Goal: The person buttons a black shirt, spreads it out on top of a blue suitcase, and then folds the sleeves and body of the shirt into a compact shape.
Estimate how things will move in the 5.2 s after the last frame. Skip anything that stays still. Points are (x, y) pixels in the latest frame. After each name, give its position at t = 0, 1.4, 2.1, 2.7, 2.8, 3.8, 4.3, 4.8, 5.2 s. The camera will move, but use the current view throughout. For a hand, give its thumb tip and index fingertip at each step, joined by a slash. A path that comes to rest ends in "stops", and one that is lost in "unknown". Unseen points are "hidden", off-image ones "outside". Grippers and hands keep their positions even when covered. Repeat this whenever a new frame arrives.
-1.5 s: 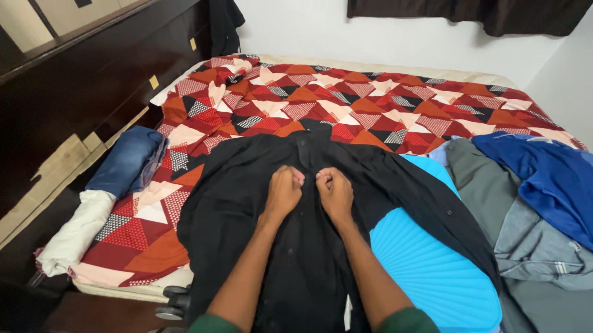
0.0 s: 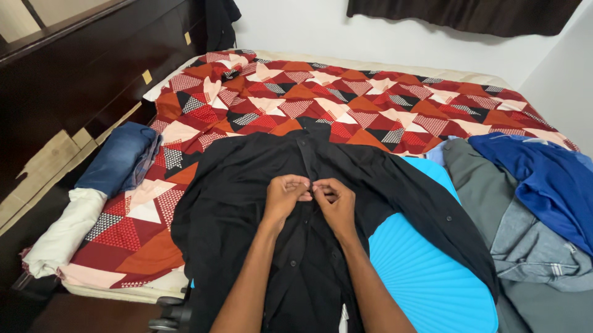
black button-up shirt: (303, 231) (303, 233) (302, 232) (302, 239) (304, 240) (302, 223) (301, 222) (302, 218) (300, 215)
left hand: (306, 183)/(309, 183) (304, 184)/(303, 176) (300, 182)/(284, 175) (312, 197)/(303, 195) (311, 234)/(302, 223) (305, 196)/(301, 193) (302, 193)/(302, 192) (307, 190)/(307, 189) (306, 190)/(307, 188)
right hand: (316, 187)/(315, 184) (311, 190)/(313, 187) (314, 189)/(313, 190) (323, 239)/(326, 234) (324, 241)/(328, 238) (319, 201)/(322, 201) (312, 194)/(315, 191) stops

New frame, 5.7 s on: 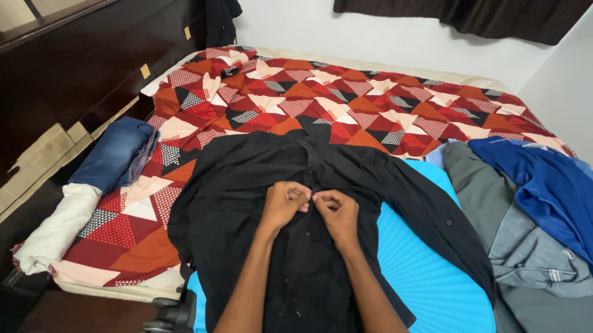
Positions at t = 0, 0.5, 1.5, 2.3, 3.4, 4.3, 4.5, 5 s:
black button-up shirt: (302, 216) (303, 217) (301, 220) (298, 231) (306, 222) (304, 230) (306, 229) (306, 225)
left hand: (309, 194)/(309, 193) (311, 194)/(309, 192) (313, 196)/(311, 195) (302, 165)/(302, 164) (291, 221)/(271, 210) (288, 250)/(290, 228) (294, 229)/(288, 226) (305, 235)/(297, 231)
right hand: (317, 198)/(316, 195) (318, 198)/(319, 198) (324, 199)/(319, 198) (327, 249)/(329, 238) (371, 227)/(373, 220) (323, 266)/(329, 253) (317, 267)/(328, 253) (319, 237)/(322, 235)

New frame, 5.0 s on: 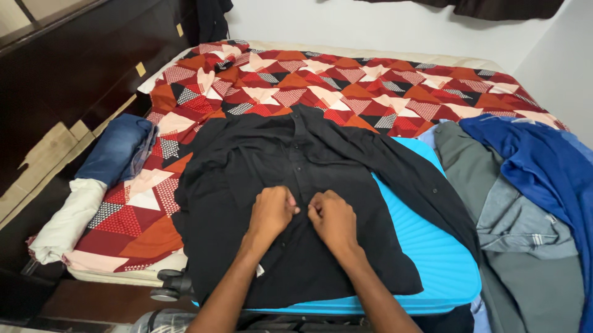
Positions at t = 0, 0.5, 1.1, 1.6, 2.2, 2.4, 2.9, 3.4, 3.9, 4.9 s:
black button-up shirt: (298, 198) (301, 189) (296, 181) (295, 181) (293, 182) (293, 183) (294, 184) (295, 186) stops
left hand: (297, 208)/(290, 204) (307, 174)/(306, 171) (303, 167)/(299, 160) (302, 167)/(298, 160) (305, 170)/(299, 156) (305, 170)/(293, 153) (303, 173)/(283, 160) (301, 167)/(284, 157) (282, 214)/(273, 204) (300, 227)/(291, 219)
right hand: (311, 208)/(314, 206) (317, 173)/(317, 174) (312, 166)/(311, 166) (313, 168)/(310, 167) (310, 172)/(310, 170) (312, 173)/(312, 171) (315, 175)/(313, 174) (316, 210)/(322, 200) (329, 230)/(330, 221) (322, 229)/(325, 223)

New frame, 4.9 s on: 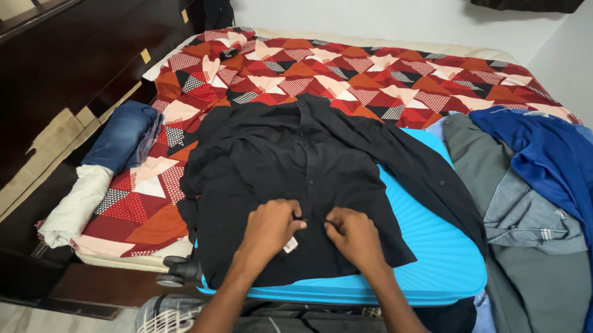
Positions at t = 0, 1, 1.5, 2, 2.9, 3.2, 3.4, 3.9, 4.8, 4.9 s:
black button-up shirt: (304, 183) (307, 168) (308, 168) (308, 170) (306, 170) (307, 170) (307, 170) (305, 172) (301, 207) (301, 206)
left hand: (305, 223)/(295, 215) (300, 185)/(295, 184) (307, 194)/(301, 192) (317, 188)/(318, 187) (316, 191)/(318, 191) (318, 189)/(318, 189) (320, 193)/(317, 189) (316, 198)/(313, 194) (270, 301)/(280, 294) (264, 267)/(271, 262)
right hand: (326, 225)/(330, 219) (323, 196)/(327, 191) (333, 193)/(337, 198) (335, 197)/(329, 193) (323, 194)/(323, 190) (324, 195)/(323, 191) (323, 195)/(324, 194) (324, 202)/(323, 204) (387, 302)/(372, 303) (386, 288)/(376, 287)

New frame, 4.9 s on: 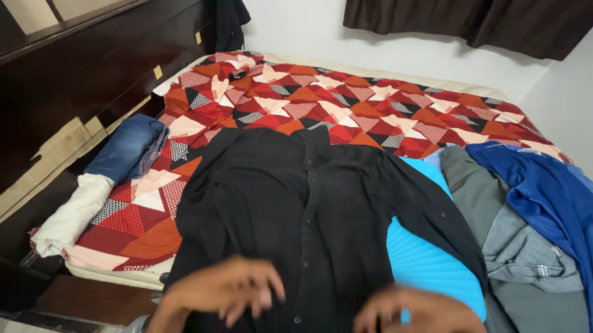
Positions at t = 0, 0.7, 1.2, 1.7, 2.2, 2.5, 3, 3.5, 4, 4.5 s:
black button-up shirt: (304, 231) (332, 232) (378, 243) (342, 247) (323, 249) (333, 253) (354, 258) (339, 273) (327, 238) (346, 214)
left hand: (265, 292)/(272, 287) (257, 222)/(248, 198) (293, 261)/(275, 237) (245, 230)/(226, 226) (205, 171)/(197, 171) (242, 172)/(229, 171) (268, 179)/(257, 161) (270, 251)/(267, 235) (211, 135)/(211, 134) (247, 90)/(251, 77)
right hand: (387, 321)/(376, 319) (471, 201)/(477, 198) (453, 200)/(455, 193) (361, 182)/(371, 173) (411, 173)/(418, 175) (435, 190)/(449, 195) (506, 226)/(511, 205) (395, 223)/(395, 211) (484, 131)/(490, 135) (493, 95)/(504, 93)

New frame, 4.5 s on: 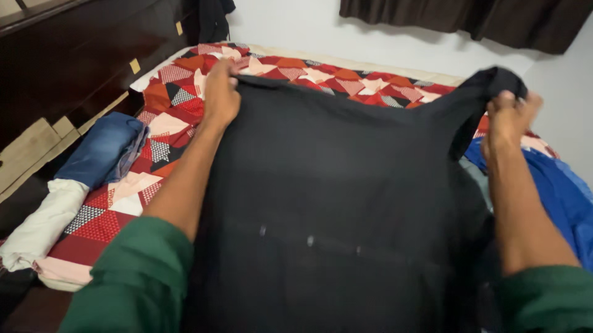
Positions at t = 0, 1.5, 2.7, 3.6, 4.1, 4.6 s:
black button-up shirt: (338, 222) (328, 234) (326, 241) (322, 248) (322, 248) (313, 241)
left hand: (229, 86)/(233, 71) (218, 243)/(217, 205) (187, 224)/(163, 228) (275, 210)/(261, 180) (320, 188)/(307, 161) (323, 186)/(310, 160)
right hand: (496, 93)/(507, 91) (400, 239)/(408, 213) (405, 253)/(421, 222) (393, 239)/(403, 211) (391, 217)/(402, 207) (384, 153)/(393, 138)

